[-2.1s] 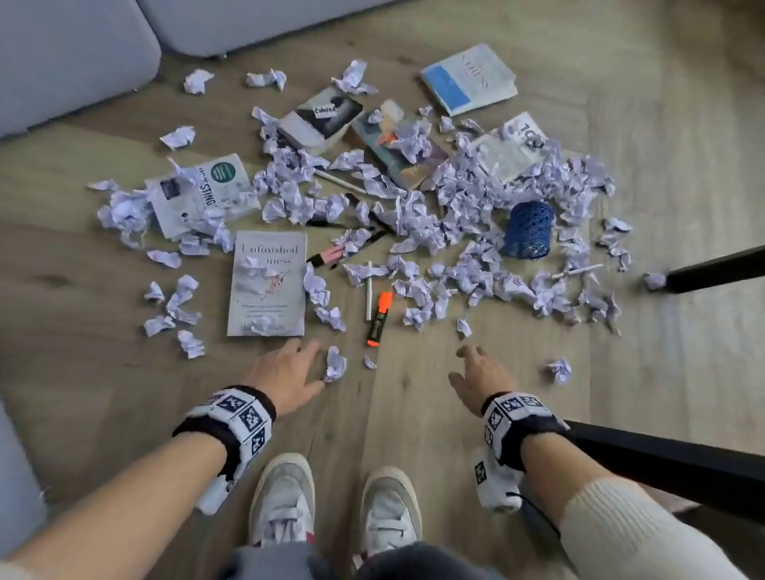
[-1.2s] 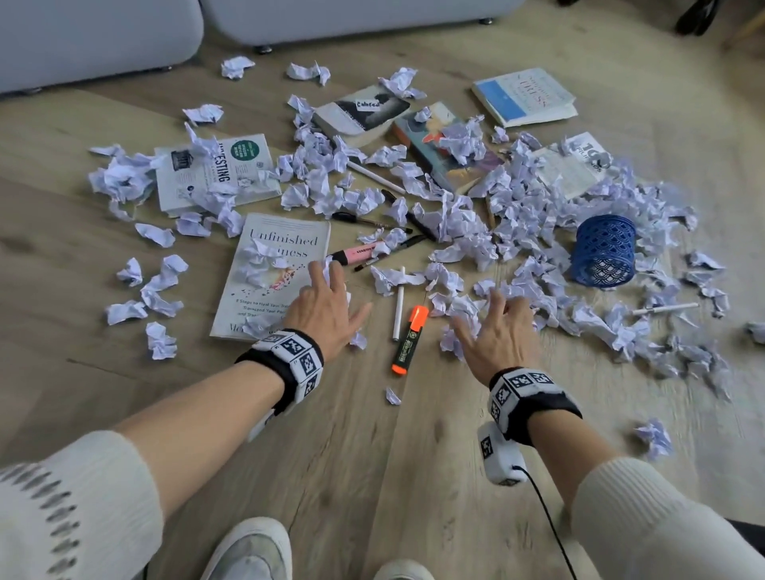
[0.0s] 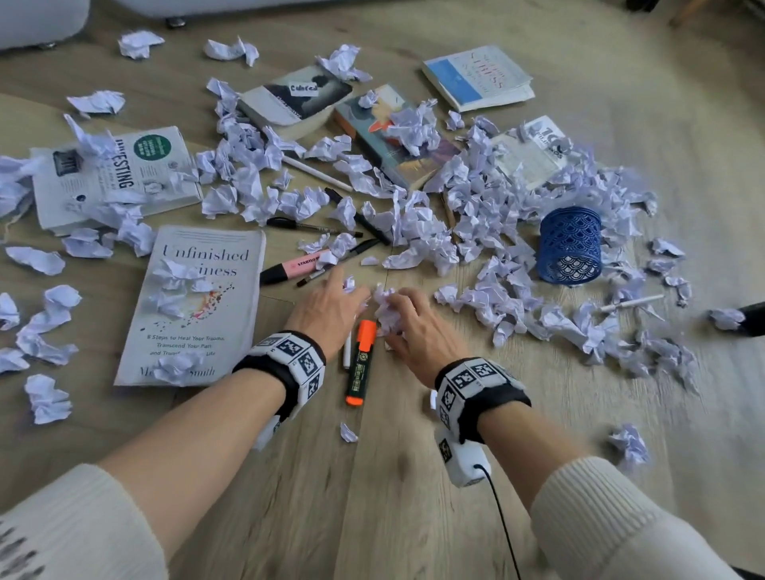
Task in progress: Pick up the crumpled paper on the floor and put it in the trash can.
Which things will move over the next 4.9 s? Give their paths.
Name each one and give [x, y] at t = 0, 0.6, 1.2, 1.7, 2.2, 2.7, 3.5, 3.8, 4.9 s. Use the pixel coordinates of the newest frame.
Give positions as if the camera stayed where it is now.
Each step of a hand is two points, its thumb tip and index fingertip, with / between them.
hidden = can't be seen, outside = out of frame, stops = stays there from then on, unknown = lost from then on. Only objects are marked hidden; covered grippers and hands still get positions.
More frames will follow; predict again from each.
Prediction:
small handful of crumpled white paper: [349, 286] [393, 301] outside outside outside hidden hidden hidden hidden
small handful of crumpled white paper: [386, 311] [434, 329] outside outside outside hidden hidden hidden hidden
left hand: [358, 304]/[356, 295] [410, 292]/[390, 303] outside outside outside outside outside unknown
right hand: [388, 332]/[388, 302] [421, 331]/[437, 340] outside outside outside outside [334, 410]/[339, 381] [128, 434]/[123, 386] [122, 374]/[138, 359]

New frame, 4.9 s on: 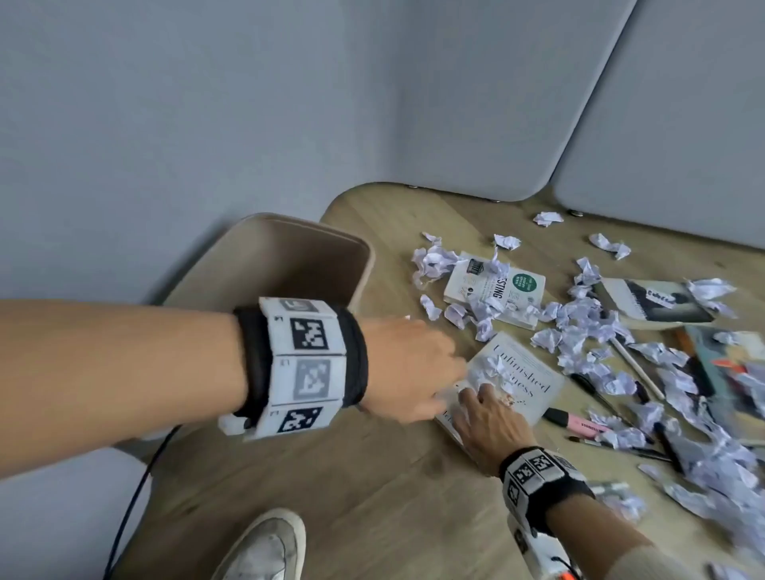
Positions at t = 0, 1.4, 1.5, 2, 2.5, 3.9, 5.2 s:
bunch of crumpled white paper scraps: hidden [417, 335] [416, 333] [438, 329] [441, 315] [296, 327] hidden
left hand: [450, 393]/[439, 371] [439, 356]/[422, 334] [437, 351]/[411, 318] [424, 341]/[411, 303] [450, 316]/[439, 313] [277, 228]/[272, 252] [487, 333]/[477, 335]
right hand: [453, 411]/[458, 406] [460, 321]/[476, 299] [448, 331]/[464, 312] [462, 333]/[467, 335] [482, 335]/[489, 313] [317, 246]/[299, 237] [623, 420]/[631, 418]

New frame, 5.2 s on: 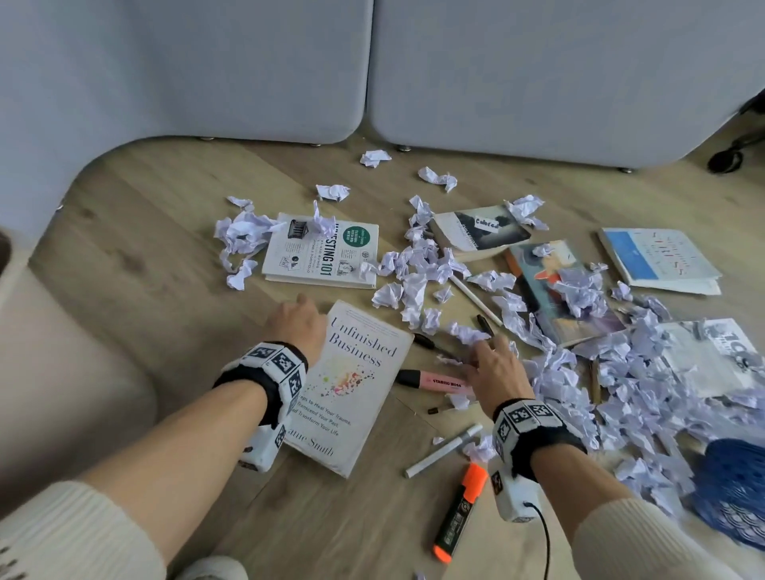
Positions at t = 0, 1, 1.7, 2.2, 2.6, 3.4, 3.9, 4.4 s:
large bunch of crumpled white paper: [502, 349] [500, 410] [555, 388] [566, 397] [591, 430] [625, 519] [575, 427] [289, 212]
left hand: [314, 310]/[305, 315] [443, 353]/[443, 349] [460, 386]/[455, 381] [431, 402]/[435, 401] [453, 422]/[469, 415] [596, 517]/[617, 497] [539, 426]/[526, 424] [224, 261]/[219, 292]
right hand: [467, 361]/[474, 356] [484, 417]/[493, 414] [542, 405]/[536, 415] [541, 410]/[562, 404] [565, 429]/[573, 408] [624, 548]/[627, 545] [615, 456]/[618, 477] [321, 174]/[334, 209]

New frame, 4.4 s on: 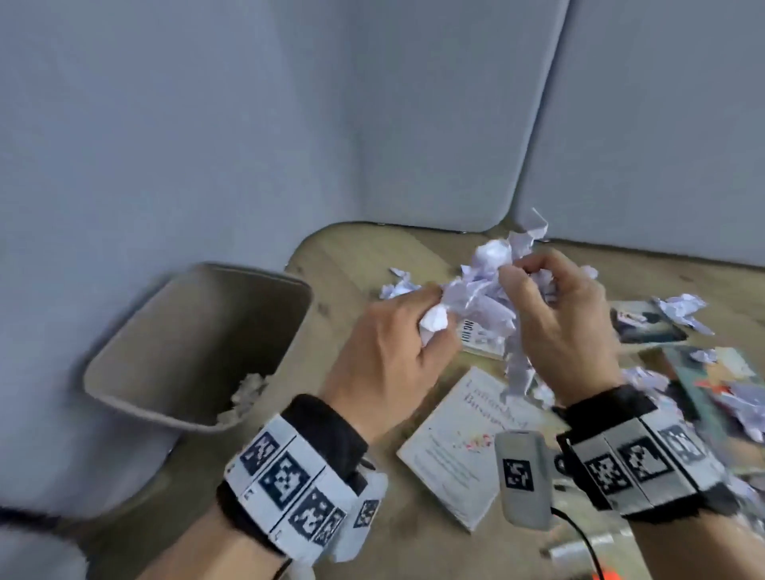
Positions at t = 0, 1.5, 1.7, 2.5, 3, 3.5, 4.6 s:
clump of crumpled white paper: [400, 287] [400, 287] [401, 290] [405, 303] [416, 309] [415, 309] [569, 324]
left hand: [451, 317]/[456, 334] [372, 240]/[364, 245] [422, 287]/[417, 287] [426, 314]/[406, 308] [416, 306]/[409, 327] [414, 303]/[406, 318] [571, 312]/[553, 310]
right hand: [509, 271]/[511, 293] [470, 289]/[464, 301] [502, 330]/[500, 338] [470, 292]/[467, 288] [441, 259]/[448, 264] [431, 271]/[425, 268] [564, 391]/[569, 381]

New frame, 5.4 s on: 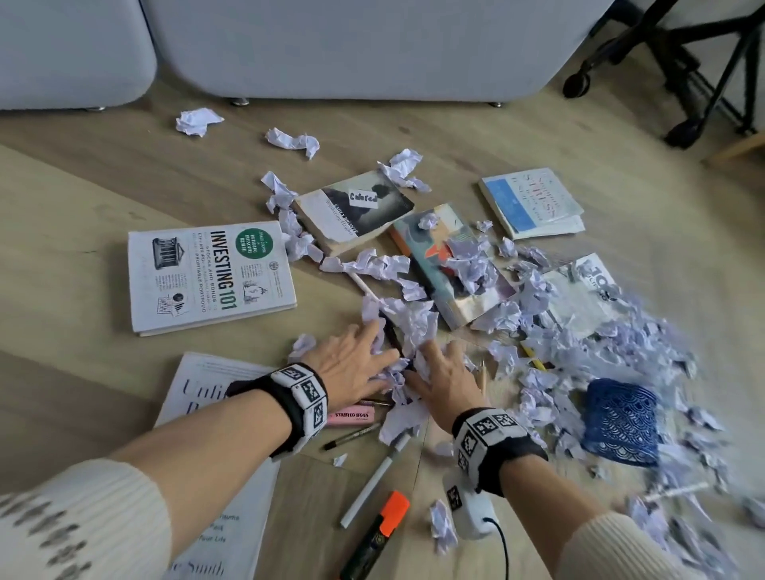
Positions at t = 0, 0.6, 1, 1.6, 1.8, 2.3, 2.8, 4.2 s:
beige plastic trash can: outside outside outside outside outside outside outside [9, 280]
clump of crumpled white paper: [400, 353] [364, 255] hidden hidden hidden hidden hidden hidden
left hand: [394, 380]/[391, 350] [326, 248]/[319, 242] unknown
right hand: [405, 371]/[419, 352] [386, 258]/[398, 271] unknown

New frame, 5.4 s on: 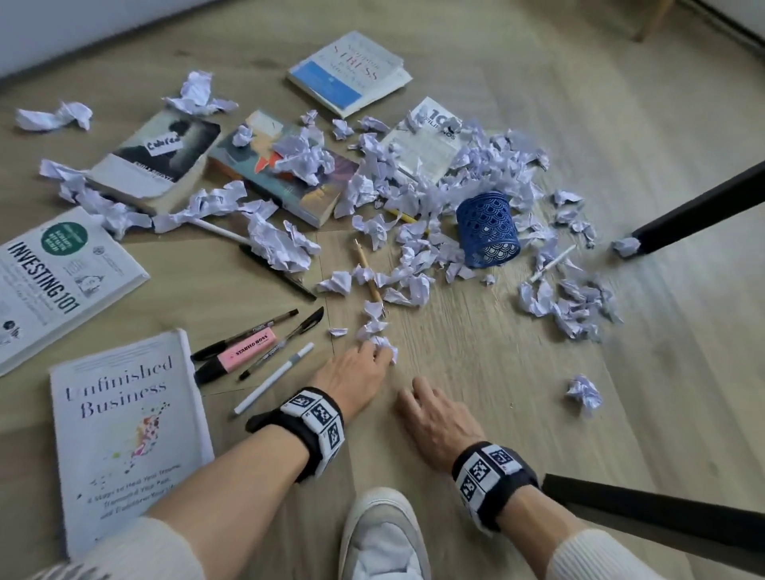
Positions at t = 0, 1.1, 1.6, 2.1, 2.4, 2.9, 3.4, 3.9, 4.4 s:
bundle of crumpled white paper: [378, 341] [409, 289] [422, 281] [384, 240] [87, 176] outside outside outside outside
left hand: [376, 359]/[377, 362] [421, 269]/[399, 266] [431, 317]/[425, 300] [373, 217]/[356, 216] outside unknown
right hand: [400, 414]/[408, 407] [590, 276]/[614, 290] [531, 296]/[531, 291] [413, 244]/[409, 249] [95, 151]/[141, 180] unknown

